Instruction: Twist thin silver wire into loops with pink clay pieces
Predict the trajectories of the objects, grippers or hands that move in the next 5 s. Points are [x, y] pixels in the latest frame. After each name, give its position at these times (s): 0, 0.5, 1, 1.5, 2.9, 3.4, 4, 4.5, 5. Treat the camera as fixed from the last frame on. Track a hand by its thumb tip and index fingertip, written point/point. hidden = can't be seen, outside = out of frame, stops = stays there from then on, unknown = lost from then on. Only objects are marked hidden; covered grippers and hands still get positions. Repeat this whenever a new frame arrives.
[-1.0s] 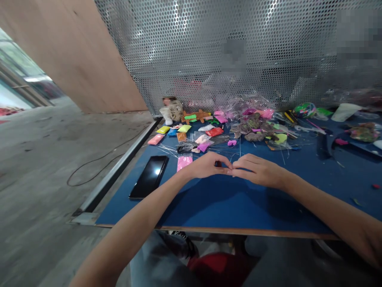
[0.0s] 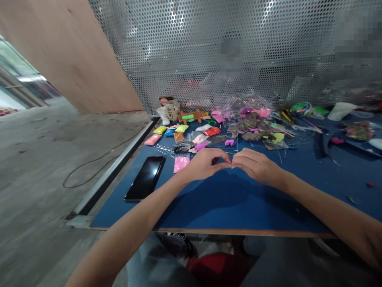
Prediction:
left hand: [232, 166]/[231, 166] [232, 166]/[231, 166] [229, 158]/[228, 157] [229, 158]/[227, 165] [227, 177]/[227, 172] [146, 262]/[161, 248] [180, 241]/[202, 237] [214, 147]/[214, 148] [216, 153]/[216, 153]
right hand: [236, 168]/[233, 169] [237, 166]/[233, 169] [235, 155]/[234, 155] [235, 155]/[231, 157] [240, 158]/[239, 161] [359, 234]/[345, 224] [286, 205]/[277, 203] [236, 154]/[234, 155] [236, 158]/[238, 160]

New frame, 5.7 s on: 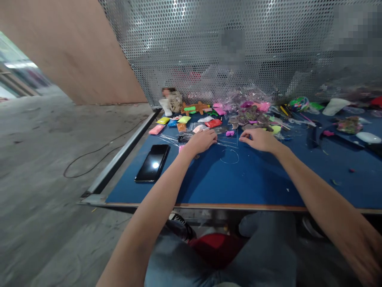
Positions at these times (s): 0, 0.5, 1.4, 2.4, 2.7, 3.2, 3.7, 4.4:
straight thin silver wire: [237, 140] [237, 140] [236, 136] [256, 159] [247, 145] [277, 139] [265, 144] [273, 141]
left hand: [217, 141]/[215, 141] [230, 150]/[229, 150] [233, 153]/[231, 154] [232, 149]/[234, 139] [234, 151]/[232, 138] [234, 154]/[234, 140] [225, 146]/[224, 143] [230, 148]/[231, 150]
right hand: [240, 140]/[242, 140] [243, 137]/[246, 142] [238, 128]/[239, 129] [234, 139]/[233, 138] [238, 134]/[235, 134] [245, 125]/[239, 125] [239, 137]/[232, 135] [254, 125]/[249, 123]

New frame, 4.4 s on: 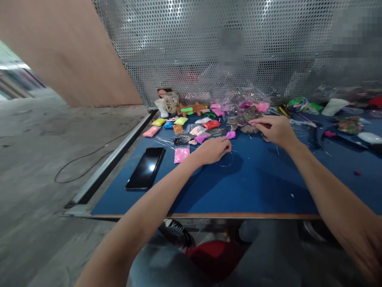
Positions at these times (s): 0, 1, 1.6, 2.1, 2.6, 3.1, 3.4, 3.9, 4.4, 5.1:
thin silver wire loop: [224, 159] [223, 159] [223, 153] [224, 149] [227, 150] [227, 149] [228, 149] [226, 146] [226, 150] [229, 146]
straight thin silver wire: [275, 143] [247, 152] [244, 156] [244, 156] [243, 158] [242, 159] [243, 158] [243, 157] [241, 160] [245, 156]
left hand: [230, 151]/[230, 153] [225, 149]/[224, 150] [227, 145]/[226, 144] [227, 143]/[227, 143] [223, 144]/[223, 146] [221, 148]/[220, 152] [222, 146]/[224, 146] [221, 139]/[221, 138] [223, 139]/[219, 139] [222, 142]/[223, 145]
right hand: [254, 126]/[249, 124] [236, 141]/[234, 142] [232, 145]/[229, 146] [232, 143]/[229, 142] [237, 144]/[236, 146] [236, 148]/[235, 149] [235, 145]/[234, 146] [233, 140]/[231, 141] [230, 141]/[234, 146] [233, 137]/[228, 137]

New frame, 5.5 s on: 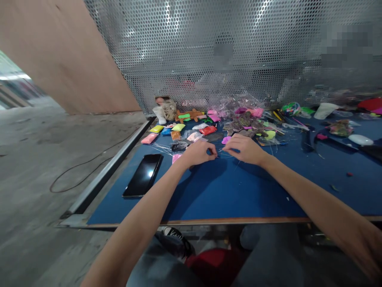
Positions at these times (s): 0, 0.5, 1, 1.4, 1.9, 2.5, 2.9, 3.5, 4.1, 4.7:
left hand: [215, 156]/[216, 156] [220, 153]/[219, 154] [223, 152]/[221, 159] [221, 152]/[220, 158] [221, 152]/[220, 158] [220, 150]/[219, 156] [219, 143]/[221, 146] [226, 141]/[226, 147] [223, 140]/[223, 146] [222, 139]/[224, 140]
right hand: [226, 151]/[224, 153] [225, 151]/[222, 153] [229, 150]/[227, 152] [227, 149]/[229, 154] [228, 151]/[231, 154] [234, 152]/[234, 153] [231, 143]/[229, 143] stops

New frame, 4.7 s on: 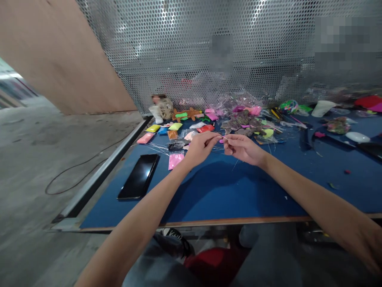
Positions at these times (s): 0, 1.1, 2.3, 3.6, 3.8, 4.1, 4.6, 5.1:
thin silver wire loop: [220, 146] [224, 154] [224, 156] [220, 153] [220, 152] [220, 153] [221, 156] [219, 152]
left hand: [220, 137]/[222, 139] [221, 149]/[221, 154] [221, 152]/[224, 154] [212, 148]/[212, 150] [213, 147]/[214, 149] [215, 149]/[214, 150] [214, 152]/[215, 153] [212, 150]/[213, 151]
right hand: [228, 142]/[225, 142] [224, 152]/[223, 153] [230, 153]/[230, 154] [226, 148]/[225, 149] stops

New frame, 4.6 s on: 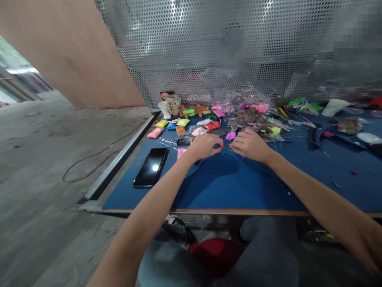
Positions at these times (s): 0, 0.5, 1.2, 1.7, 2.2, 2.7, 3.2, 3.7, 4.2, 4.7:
straight thin silver wire: [242, 159] [243, 156] [246, 153] stops

